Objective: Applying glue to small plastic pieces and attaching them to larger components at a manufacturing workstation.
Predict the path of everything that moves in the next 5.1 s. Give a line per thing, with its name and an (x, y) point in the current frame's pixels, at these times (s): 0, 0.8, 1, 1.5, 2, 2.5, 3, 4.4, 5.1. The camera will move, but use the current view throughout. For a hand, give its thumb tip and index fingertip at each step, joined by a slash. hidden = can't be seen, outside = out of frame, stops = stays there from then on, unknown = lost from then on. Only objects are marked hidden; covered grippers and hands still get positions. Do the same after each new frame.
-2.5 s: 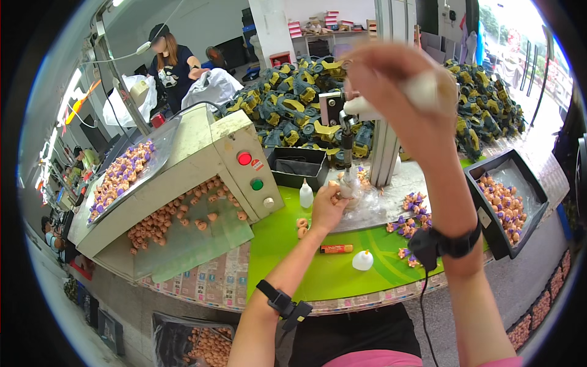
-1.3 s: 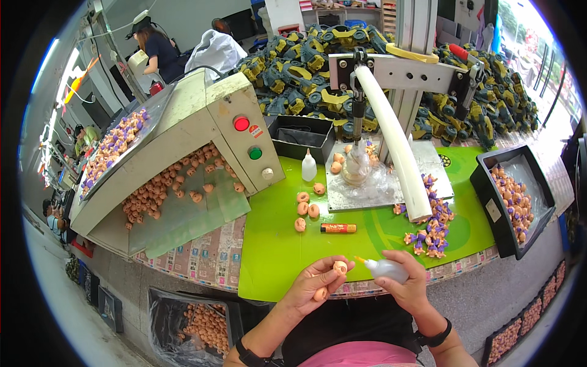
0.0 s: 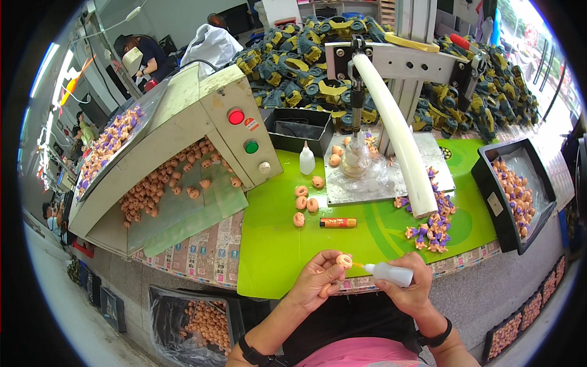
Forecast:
white glue bottle with yellow nozzle: (391, 273) (392, 273) (394, 275) (376, 245) (359, 240) stops
peach doll head: (344, 261) (344, 262) (343, 261) (340, 260) (335, 271) (361, 275) (363, 280) (310, 207) (345, 166)
purple doll body: hidden hidden hidden hidden hidden (382, 274) (376, 278) (305, 198) hidden
peach doll head: (325, 291) (325, 291) (324, 290) (324, 290) (319, 299) (339, 301) hidden (296, 242) hidden
left hand: (337, 266)/(339, 255) (337, 269)/(338, 256) (337, 268)/(339, 256) (335, 269)/(333, 252) (328, 277)/(331, 262) (353, 279)/(360, 267) (358, 282)/(360, 275) (307, 208)/(310, 203) (351, 167)/(344, 163)
right hand: (374, 284)/(392, 265) (376, 280)/(394, 265) (379, 283)/(395, 267) (368, 253)/(377, 236) (408, 237)/(409, 223) (378, 280)/(379, 267) (377, 284)/(374, 272) (398, 173)/(390, 166) (489, 183)/(491, 173)

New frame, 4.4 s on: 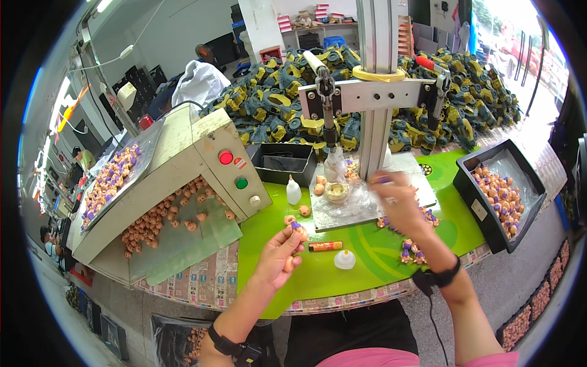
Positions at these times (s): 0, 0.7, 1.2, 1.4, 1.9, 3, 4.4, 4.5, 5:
white glue bottle with yellow nozzle: (345, 260) (345, 260) (345, 260) (345, 260) (345, 260) (378, 279) (379, 285) (381, 281) (342, 266)
long white press lever: (315, 63) (315, 63) (317, 59) (367, 62) (359, 163) stops
peach doll head: (299, 233) (331, 192) (336, 191) (331, 189) hidden hidden hidden hidden hidden
peach doll head: hidden hidden hidden hidden (287, 254) (330, 281) (332, 282) (332, 281) (322, 284)
peach doll head: (289, 265) hidden hidden hidden (292, 263) (318, 288) (317, 292) (317, 292) (310, 294)
left hand: (297, 235)/(300, 229) (336, 193)/(330, 190) (343, 192)/(335, 188) (340, 195)/(333, 190) (283, 238)/(294, 233) (324, 286)/(329, 272) (328, 289)/(331, 274) (328, 289)/(330, 274) (320, 295)/(318, 277)
right hand: (380, 195)/(372, 189) (470, 193)/(470, 183) (310, 72)/(334, 50) (301, 47)/(311, 23) (364, 246)/(379, 202) (364, 293)/(379, 275) (367, 295)/(381, 279) (369, 292)/(382, 277) (344, 277)/(347, 259)

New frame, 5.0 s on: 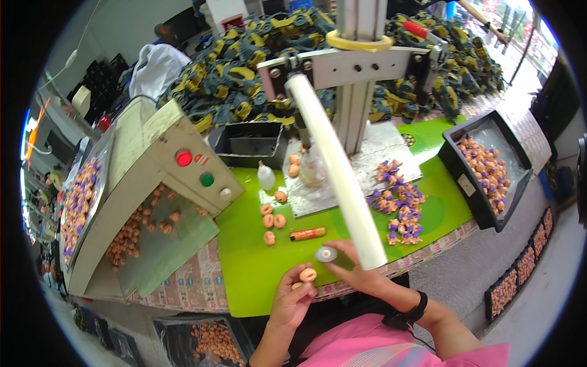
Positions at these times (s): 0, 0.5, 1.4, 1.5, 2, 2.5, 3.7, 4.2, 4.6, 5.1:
long white press lever: (338, 167) (338, 167) (338, 167) (338, 167) (338, 167) (336, 162) (280, 33) (280, 33) (280, 33) (275, 9)
peach doll head: (308, 274) (322, 283) (337, 283) (338, 285) (337, 281) (310, 273) (260, 245) (306, 182) (309, 176) (314, 171)
purple doll body: hidden hidden (348, 282) (348, 282) (348, 276) (314, 263) (253, 237) (302, 173) hidden hidden
peach doll head: (297, 286) (309, 292) (316, 292) (316, 292) hidden hidden hidden hidden hidden hidden
left hand: (307, 287)/(303, 267) (320, 294)/(317, 272) (328, 290)/(335, 275) (329, 291)/(337, 277) (329, 284)/(335, 277) (302, 274)/(314, 266) (248, 251)/(254, 240) (312, 183)/(310, 180) (314, 176)/(309, 167) (317, 174)/(310, 167)
right hand: (329, 264)/(330, 245) (370, 206)/(365, 203) (354, 288)/(348, 276) (354, 289)/(347, 278) (352, 285)/(354, 276) (315, 225)/(301, 211) (454, 157)/(452, 144) (440, 176)/(439, 169) (383, 208)/(379, 201) (266, 38)/outside

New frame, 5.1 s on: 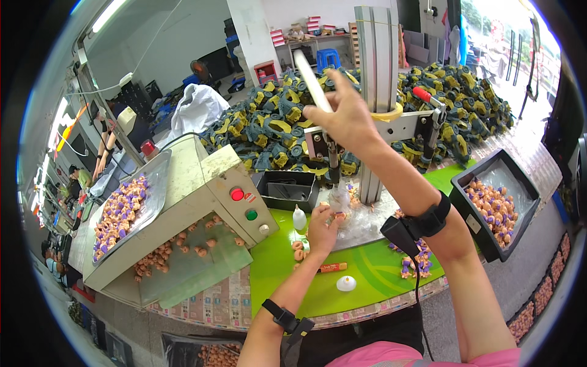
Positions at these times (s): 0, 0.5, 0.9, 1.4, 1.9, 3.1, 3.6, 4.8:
white glue bottle with yellow nozzle: (346, 284) (339, 287) (333, 289) (383, 296) (378, 300) (360, 283) stops
long white press lever: (311, 81) (341, 200) (364, 206) stops
peach doll head: hidden hidden hidden (339, 302) (342, 302) (334, 300) (334, 303) (356, 313)
left hand: (340, 219)/(334, 212) (313, 234)/(312, 227) (300, 305)/(308, 297) (335, 305)/(337, 295) (338, 307)/(341, 296) (337, 310)/(331, 296) (333, 313)/(328, 298) (353, 318)/(357, 307)
right hand: (307, 109)/(328, 74) (339, 273)/(344, 241) (329, 304)/(334, 274) (372, 309)/(380, 286) (366, 311)/(377, 293) (357, 293)/(359, 276) (390, 241)/(393, 230) (366, 317)/(365, 308)

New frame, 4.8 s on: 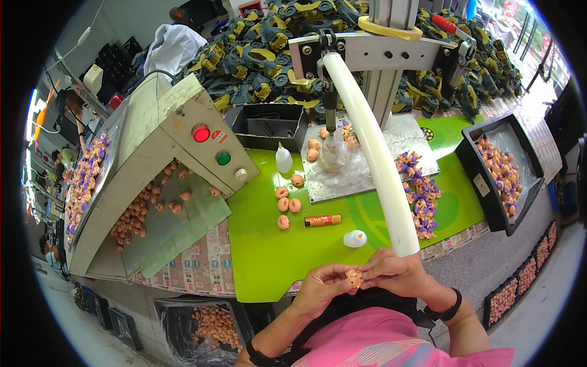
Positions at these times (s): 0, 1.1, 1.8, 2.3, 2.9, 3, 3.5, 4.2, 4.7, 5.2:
white glue bottle with yellow nozzle: (355, 239) (355, 239) (355, 239) (355, 239) (355, 239) (355, 239) (355, 239) (355, 239) (356, 240) (361, 254)
long white press lever: (376, 150) (376, 150) (376, 150) (376, 150) (442, 128) (377, 115) (375, 147) stops
peach doll head: (353, 278) (301, 251) (322, 186) (330, 160) hidden hidden hidden hidden hidden hidden
purple doll body: (364, 274) (296, 243) (318, 176) hidden hidden hidden hidden hidden hidden hidden
bunch of four peach doll heads: (286, 206) (286, 206) (286, 206) (286, 206) (286, 206) (286, 206) (287, 210) (270, 209) (286, 253) (312, 263)
left hand: (350, 284)/(354, 270) (298, 254)/(299, 242) (323, 185)/(324, 181) (334, 161)/(325, 156) (331, 169)/(325, 158) (337, 176)/(328, 159) (297, 218)/(283, 192) (281, 216)/(276, 200) (276, 239)/(290, 225) (299, 245)/(313, 236)
right hand: (366, 285)/(365, 276) (342, 178)/(334, 169) (506, 171)/(509, 167) (416, 137)/(412, 115) (325, 186)/(295, 85) (336, 252)/(334, 228) (386, 253)/(390, 224) (379, 266)/(377, 250) (361, 249)/(364, 227) (353, 264)/(356, 241)

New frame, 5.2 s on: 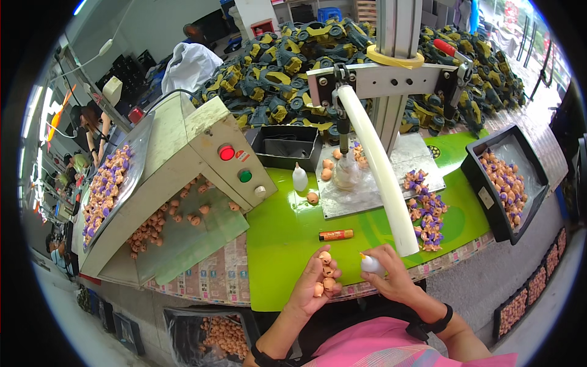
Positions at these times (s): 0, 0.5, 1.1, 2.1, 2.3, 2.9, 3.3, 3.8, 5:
white glue bottle with yellow nozzle: (371, 265) (389, 266) (387, 270) (387, 268) (388, 272) (357, 250) (360, 250) stops
bunch of four peach doll heads: (326, 273) (342, 273) (343, 270) (341, 270) (342, 271) (347, 274) (350, 279) (348, 279) (354, 284)
purple doll body: hidden hidden hidden hidden hidden hidden hidden (406, 209) (380, 275)
left hand: (313, 258)/(326, 249) (324, 260)/(339, 252) (336, 263)/(346, 254) (339, 265)/(347, 257) (338, 266)/(347, 259) (330, 274)/(328, 257) (331, 277)/(331, 262) (334, 278)/(336, 264) (352, 281)/(362, 271)
right hand: (363, 275)/(367, 254) (377, 277)/(392, 254) (375, 281)/(387, 263) (377, 278)/(389, 261) (379, 282)/(390, 266) (360, 260)/(366, 241) (425, 185)/(421, 167) (405, 214)/(403, 202) (381, 279)/(372, 270)

